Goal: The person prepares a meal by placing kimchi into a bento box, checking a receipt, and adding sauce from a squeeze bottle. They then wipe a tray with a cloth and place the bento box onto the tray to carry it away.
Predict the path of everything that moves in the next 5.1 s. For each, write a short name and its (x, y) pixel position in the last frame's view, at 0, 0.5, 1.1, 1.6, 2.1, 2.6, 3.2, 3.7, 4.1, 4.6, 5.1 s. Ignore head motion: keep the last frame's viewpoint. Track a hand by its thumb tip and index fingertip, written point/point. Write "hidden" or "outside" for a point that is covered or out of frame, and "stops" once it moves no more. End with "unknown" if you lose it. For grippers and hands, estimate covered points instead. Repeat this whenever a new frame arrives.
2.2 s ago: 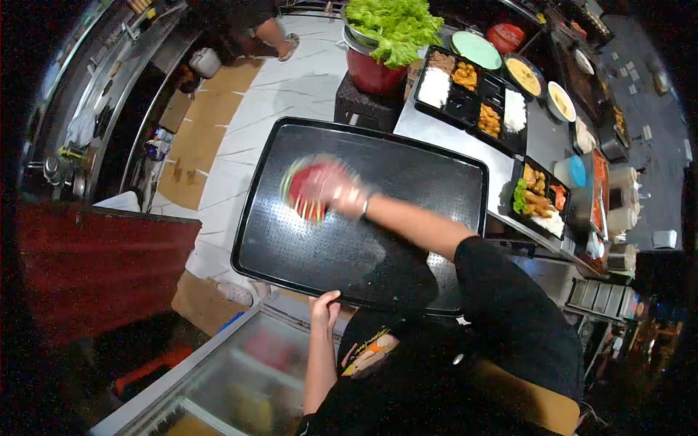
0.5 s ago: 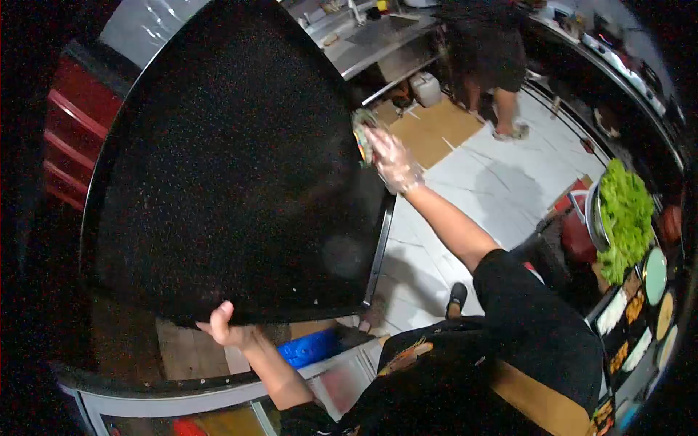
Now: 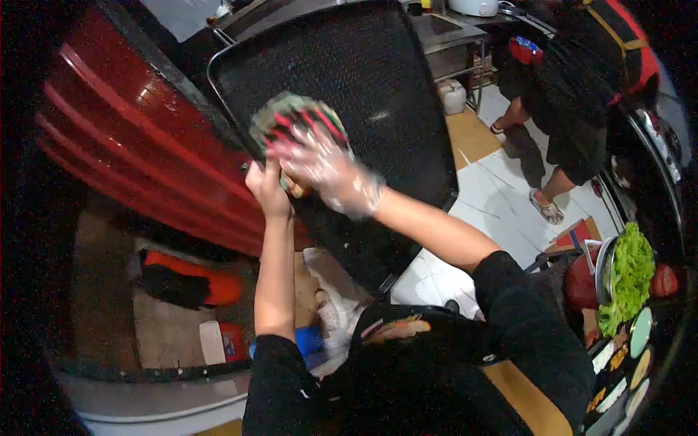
large black serving tray: (349, 131) (338, 95) (346, 80) (365, 70) (368, 59) (329, 57) (307, 73) (293, 133) (380, 150) (474, 312) (480, 344)
red striped cloth: (297, 131) (345, 35) (425, 15) (365, 138) (372, 166) (439, 81) (382, 170) (439, 234) (517, 208) (550, 362) outside
left hand: (266, 148)/(271, 164) (286, 101)/(293, 99) (294, 124)/(289, 104) (326, 105)/(322, 102) (314, 80)/(315, 78) (283, 97)/(282, 85) (280, 100)/(282, 113) (280, 114)/(293, 103) (289, 172)/(300, 172) (465, 267)/(455, 257) (480, 307)/(478, 304)
right hand: (323, 170)/(295, 160) (328, 53)/(316, 38) (424, 23)/(417, 7) (381, 106)/(375, 104) (388, 147)/(380, 143) (439, 90)/(433, 79) (350, 164)/(345, 152) (404, 221)/(408, 213) (486, 228)/(492, 224) outside outside

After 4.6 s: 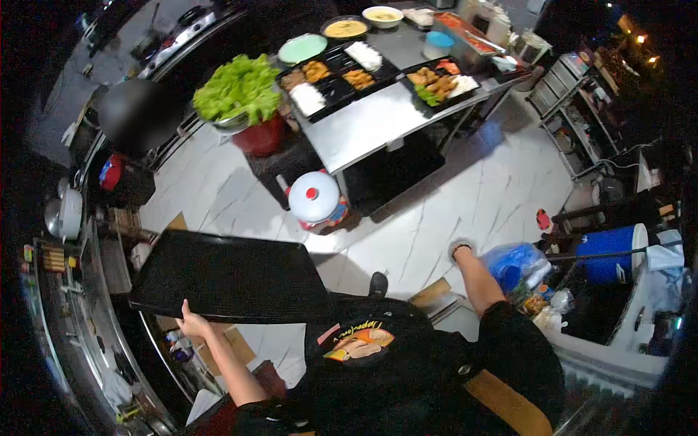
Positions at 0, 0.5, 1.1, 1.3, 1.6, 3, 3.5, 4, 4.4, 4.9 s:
large black serving tray: (231, 277) (290, 249) (324, 232) (358, 237) (369, 204) (311, 256) (313, 246) stops
red striped cloth: (294, 171) (430, 121) (399, 45) stops
white paper receipt: hidden (379, 146) (379, 146) (379, 146) (379, 146) (397, 149) stops
left hand: (182, 298)/(183, 303) (241, 265)/(239, 267) (311, 272)/(295, 290) (376, 305)/(372, 327) (476, 393)/(447, 401) (272, 334)/(269, 330) (271, 323)/(268, 320) (273, 328)/(267, 326) stops
right hand: (428, 250)/(426, 248) (440, 95)/(430, 90) (423, 111)/(411, 113) (445, 146)/(431, 148) (430, 144)/(418, 157) (407, 157)/(409, 158) stops

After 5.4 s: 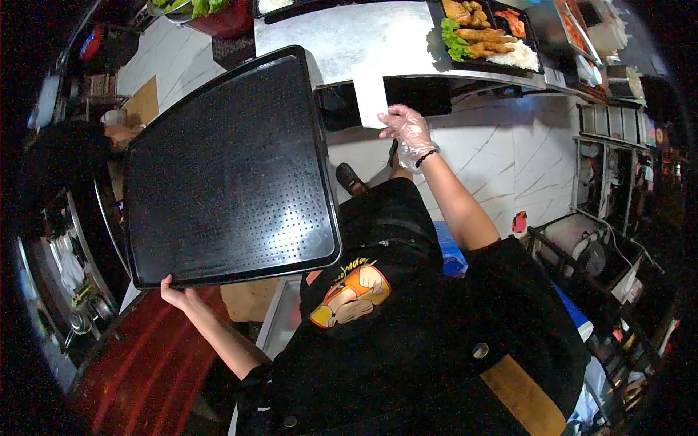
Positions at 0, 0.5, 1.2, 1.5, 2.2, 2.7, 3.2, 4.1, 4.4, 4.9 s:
large black serving tray: (234, 177) (244, 159) (280, 136) (291, 133) (325, 116) (335, 111) (353, 100) (364, 97) (362, 94) (370, 95)
black bento box with tempura, rice, kimchi and lettuce: (487, 33) (487, 33) (483, 35) (488, 38) (477, 33) (328, 87) (307, 87) (300, 97) stops
white paper receipt: (370, 99) (367, 81) hidden hidden hidden hidden hidden hidden hidden hidden
left hand: (167, 271)/(168, 263) (182, 260)/(181, 254) (221, 234)/(217, 230) (228, 229)/(222, 224) (288, 211)/(277, 199) (315, 210)/(303, 196) (341, 201)/(335, 192) (349, 196)/(336, 186) (349, 191)/(334, 184) (352, 189)/(341, 183)
right hand: (380, 113)/(384, 110) (456, 91)/(459, 85) (475, 58)/(477, 59) (485, 61)/(485, 61) (502, 80)/(505, 79) (365, 115)/(376, 115) (338, 106)/(346, 104) (333, 107)/(341, 108) (335, 103)/(340, 104) (334, 102)/(341, 101)

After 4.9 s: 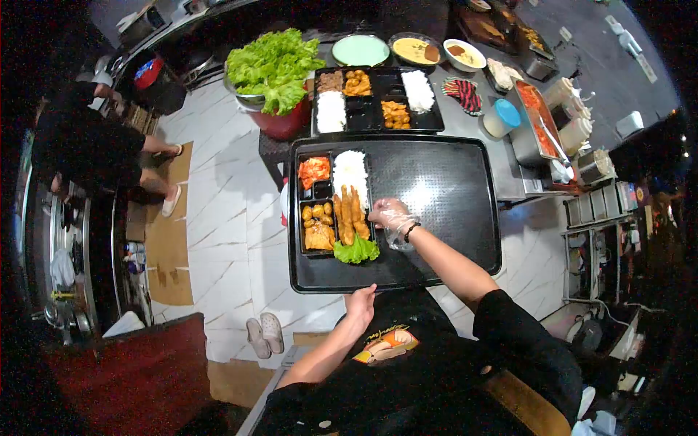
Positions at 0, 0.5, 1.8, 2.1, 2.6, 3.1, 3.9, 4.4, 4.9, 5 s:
large black serving tray: (394, 213) (397, 211) (431, 209) (432, 212) (427, 210) (432, 209) (423, 208) (433, 210) (415, 214) (409, 217)
black bento box with tempura, rice, kimchi and lettuce: (335, 204) (352, 203) stops
left hand: (373, 283)/(364, 278) (371, 285)/(365, 282) (332, 292)/(346, 262) (331, 290)/(344, 259) stops
right hand: (370, 214)/(374, 214) (451, 206)/(462, 196) (509, 222)/(508, 222) (509, 225)/(508, 225) (511, 229)/(507, 234) (515, 231)/(511, 232) (511, 231)/(510, 231) (513, 230)/(512, 230) (523, 235)/(515, 233) (526, 234)/(521, 239)

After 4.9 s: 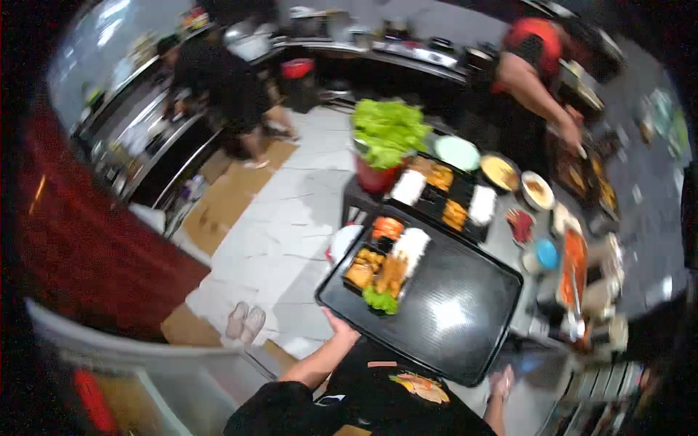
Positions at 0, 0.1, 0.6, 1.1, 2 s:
right hand: (508, 368)/(502, 364) (510, 368)/(503, 371) (500, 345)/(498, 348) (500, 346)/(499, 347) (494, 317)/(504, 308)

